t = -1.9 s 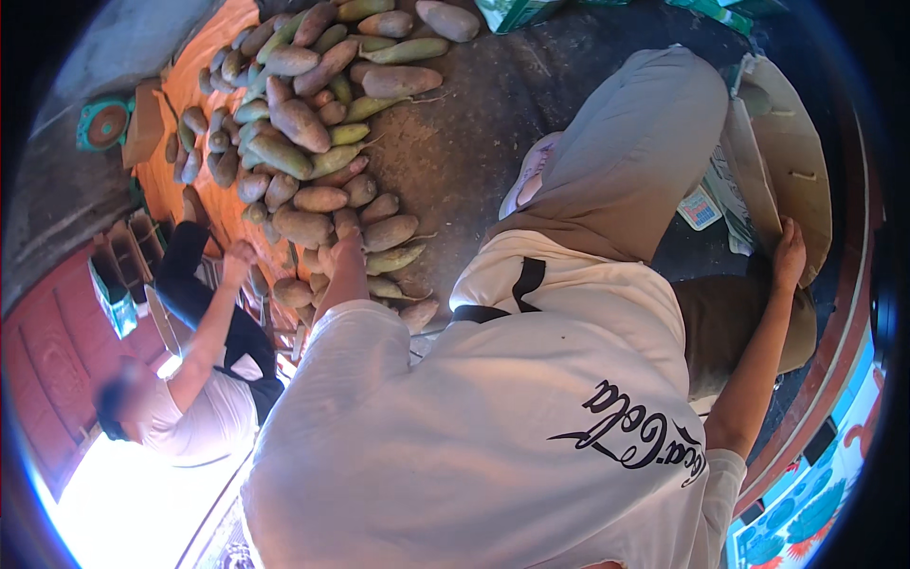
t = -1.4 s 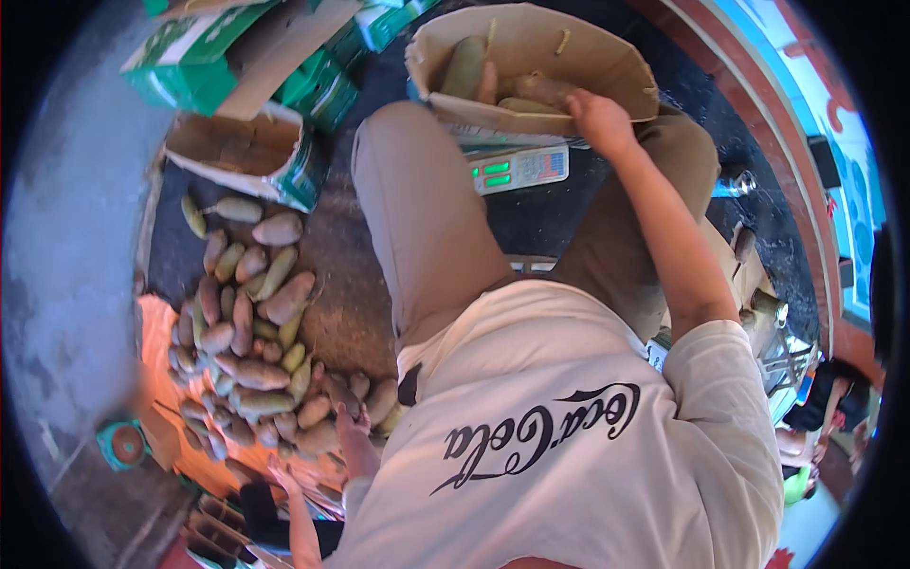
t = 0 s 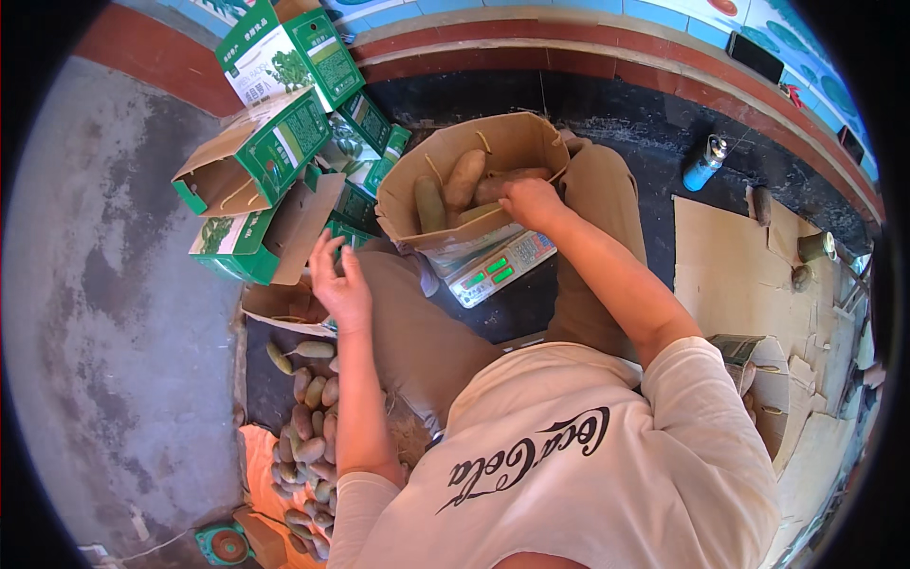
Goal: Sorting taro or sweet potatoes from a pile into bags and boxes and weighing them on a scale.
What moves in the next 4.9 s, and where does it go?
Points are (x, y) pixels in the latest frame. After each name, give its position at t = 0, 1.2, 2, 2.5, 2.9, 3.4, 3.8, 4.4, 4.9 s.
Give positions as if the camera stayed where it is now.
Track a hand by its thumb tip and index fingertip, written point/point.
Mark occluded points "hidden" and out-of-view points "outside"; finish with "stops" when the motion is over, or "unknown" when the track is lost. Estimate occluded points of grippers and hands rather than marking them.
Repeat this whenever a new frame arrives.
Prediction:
worn cardboard box with rope handles: (472, 182) (473, 156) (630, 171) (736, 280) (736, 291) (742, 262) stops
green carton with green flaps: (256, 154) (256, 154) (256, 154) (256, 154) (256, 154) (256, 154) (256, 154) (260, 155) (380, 166)
slim brown root vegetable: (464, 178) (464, 178) (581, 170) (731, 264) (735, 280) hidden hidden hidden hidden
left hand: (348, 249)/(343, 239) (416, 252)/(416, 238) (500, 190)/(496, 180) (687, 269)/(688, 267) (530, 161)/(533, 147) (377, 207)/(367, 197) (309, 181)/(281, 178) (277, 154)/(272, 160) (439, 241)/(424, 232)
right hand: (505, 206)/(512, 201) (496, 132)/(494, 128) (641, 185)/(645, 182) (776, 273)/(781, 274) (759, 248)/(763, 240) (603, 138)/(601, 130) (505, 156)/(504, 153) (502, 158)/(504, 155) (517, 116)/(513, 126)

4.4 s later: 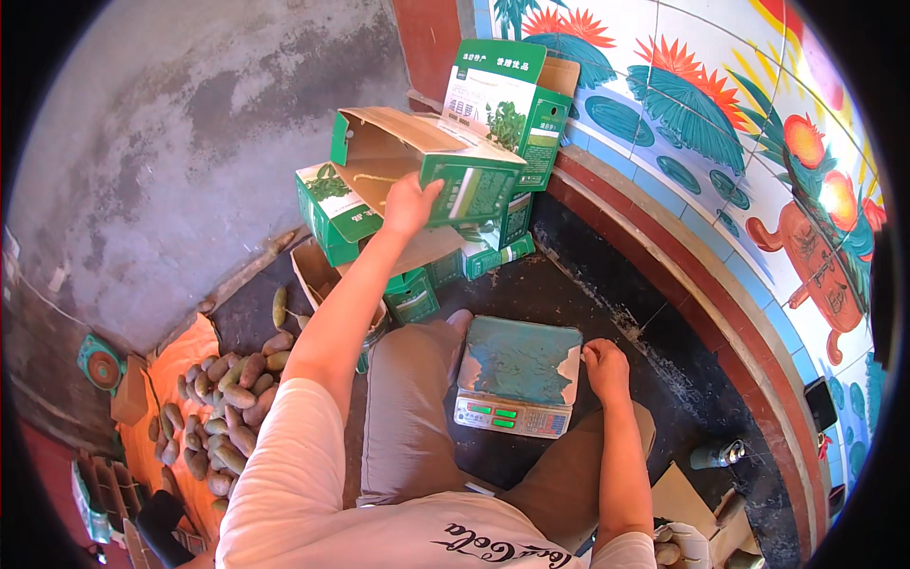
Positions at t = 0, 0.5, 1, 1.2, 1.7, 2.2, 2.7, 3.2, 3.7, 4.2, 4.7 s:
green carton with green flaps: (427, 168) (516, 300) (562, 361) (554, 348) (543, 350) (549, 357) (553, 343) (551, 338) (583, 353) (610, 363) (625, 358)
left hand: (442, 187)/(432, 185) (504, 396)/(501, 380) (479, 392)/(483, 392) (466, 358)/(472, 353) (381, 329)/(382, 321) (379, 458)/(375, 450) (387, 490)/(382, 482) (400, 543)/(399, 529) outside outside outside
right hand: (590, 351)/(593, 349) (629, 331)/(619, 332) (611, 377)/(604, 355) (599, 380)/(593, 368) (567, 384)/(574, 377) (575, 374)/(584, 371) (606, 359)/(610, 358) (580, 362)/(582, 359) (609, 372)/(612, 369) (616, 337)/(621, 332) (648, 343)/(653, 338)

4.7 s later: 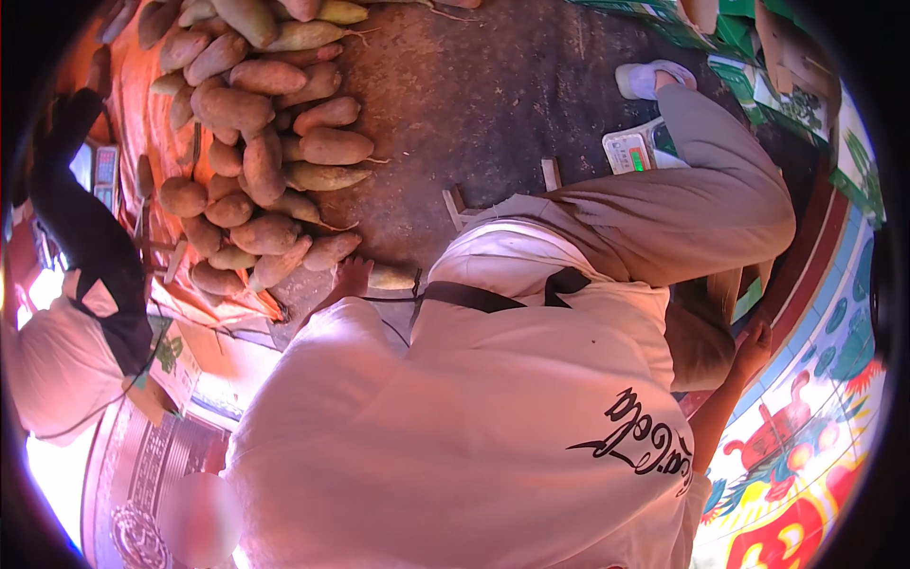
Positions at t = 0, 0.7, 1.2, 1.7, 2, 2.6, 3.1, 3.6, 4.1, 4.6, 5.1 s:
green carton with green flaps: (742, 296) (741, 284) (761, 247) (805, 297) (805, 297) (805, 297) (797, 247) (782, 233) (789, 237) (813, 280) (781, 299)
long green root vegetable: (384, 276) (382, 273) (392, 163) (763, 172) (783, 227) (723, 236) hidden hidden hidden (711, 211) (711, 211)
oval brown root vegetable: (336, 145) (336, 145) (336, 145) (336, 145) (336, 145) (336, 145) (336, 145) (336, 145) (339, 167) (505, 26) (775, 187)
left hand: (367, 279)/(373, 264) (363, 266)/(362, 254) (386, 178)/(380, 150) (768, 201)/(791, 148) (770, 143)/(771, 112) (376, 129)/(365, 116) (340, 161)/(332, 141) (312, 159)/(305, 138) (343, 190)/(317, 164) (532, 37)/(473, 9) (788, 224)/(796, 183)
right hand: (762, 323)/(761, 321) (753, 331)/(750, 330) (772, 280)/(773, 277) (789, 261)/(835, 256) (777, 281)/(811, 281) (731, 251)/(738, 246) (720, 256)/(728, 252) (718, 254)/(725, 255) (720, 250)/(730, 252) (716, 241)/(726, 241) (713, 226)/(718, 227)

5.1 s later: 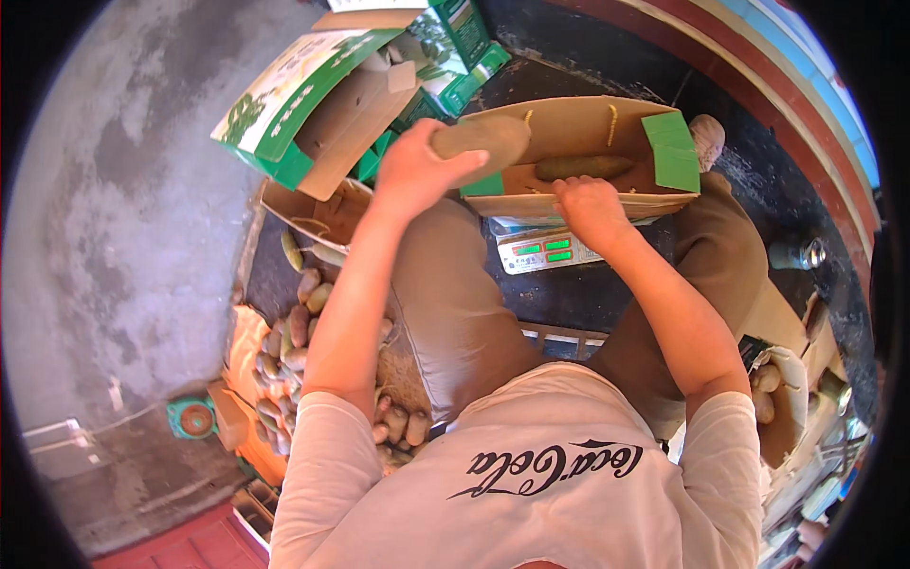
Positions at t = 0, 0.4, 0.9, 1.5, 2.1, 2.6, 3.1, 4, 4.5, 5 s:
green carton with green flaps: (580, 161) (595, 159) (563, 165) (389, 173) (432, 134) (492, 141) (521, 134) (596, 155) (591, 152) (587, 147)
oval brown root vegetable: (481, 142) (499, 153) (520, 166) (544, 181) stops
plump pinkish root vegetable: (368, 277) (368, 277) (368, 277) (368, 277) (368, 287) (364, 262) (358, 196) (443, 140) (573, 173) (573, 173)
left hand: (481, 159)/(445, 137) (439, 168)/(422, 141) (365, 295)/(361, 290) (421, 317)/(415, 316) (380, 286)/(357, 295) (398, 243)/(375, 229) (462, 197)/(445, 152) (437, 161)/(425, 127) (554, 155)/(548, 116) (317, 216)/(317, 204)
right hand: (566, 204)/(569, 195) (562, 200)/(559, 198) (556, 210)/(559, 195) (548, 209)/(538, 184) (536, 213)/(504, 182) (543, 225)/(522, 199) (554, 220)/(545, 208) (541, 222)/(536, 215) (539, 224)/(532, 213) (547, 216)/(542, 209)

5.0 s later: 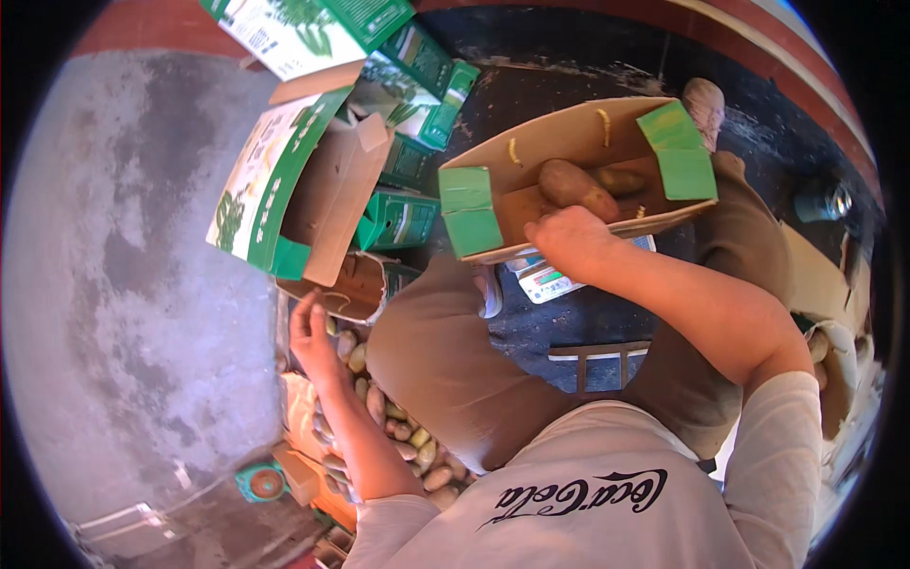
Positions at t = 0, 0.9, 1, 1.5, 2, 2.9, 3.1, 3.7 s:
green carton with green flaps: (576, 178) (549, 201) (550, 199) (538, 201) (539, 202) (567, 191) (573, 184) (572, 185)
smooth green root vegetable: (387, 362) (387, 362) (387, 362) (392, 362) (403, 365) (295, 307) (369, 233) (517, 229)
left hand: (324, 311)/(321, 298) (444, 381)/(431, 377) (444, 377)/(429, 372) (432, 374)/(416, 354) (429, 372)/(424, 361) (298, 322)/(264, 310) (383, 249)/(341, 212) (412, 217)/(392, 181)

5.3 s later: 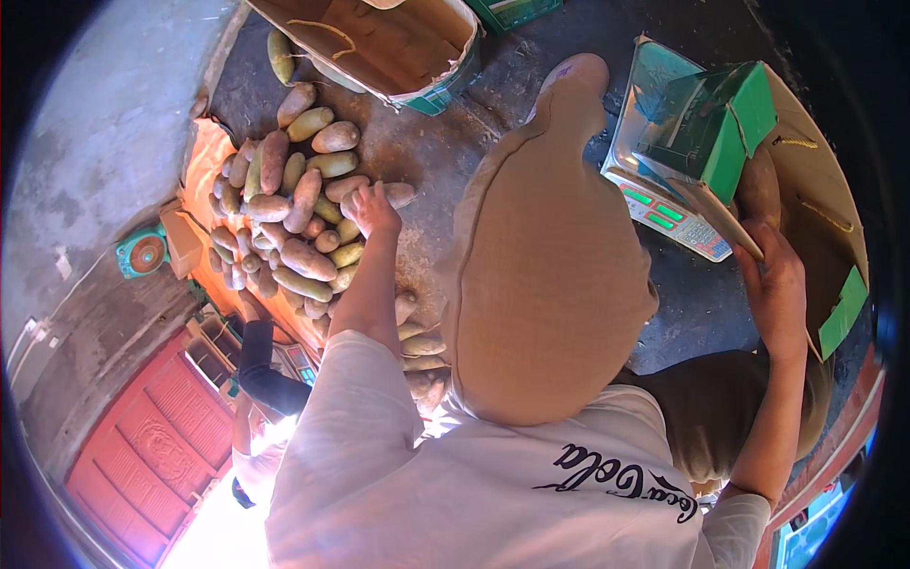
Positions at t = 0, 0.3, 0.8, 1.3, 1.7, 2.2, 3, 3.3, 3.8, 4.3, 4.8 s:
green carton with green flaps: (768, 199) (767, 192) (785, 209) (787, 206) (795, 213) (792, 201) (787, 200) (786, 201) (790, 219) (775, 205) (786, 216)
long reddish-brown root vegetable: (378, 198) (377, 207) (359, 185) (325, 143) outside (738, 138) stops
left hand: (388, 208)/(380, 184) (392, 195)/(393, 186) (443, 260)/(426, 244) (368, 166)/(317, 155) unknown
right hand: (746, 250)/(751, 235) (744, 254)/(747, 236) (739, 251)/(745, 237) (721, 231)/(726, 217) (716, 244)/(727, 219) (715, 236)/(720, 214) (723, 220)/(723, 201) (724, 221)/(727, 205) (725, 232)/(739, 218) (736, 241)/(750, 221) (742, 241)/(755, 218)

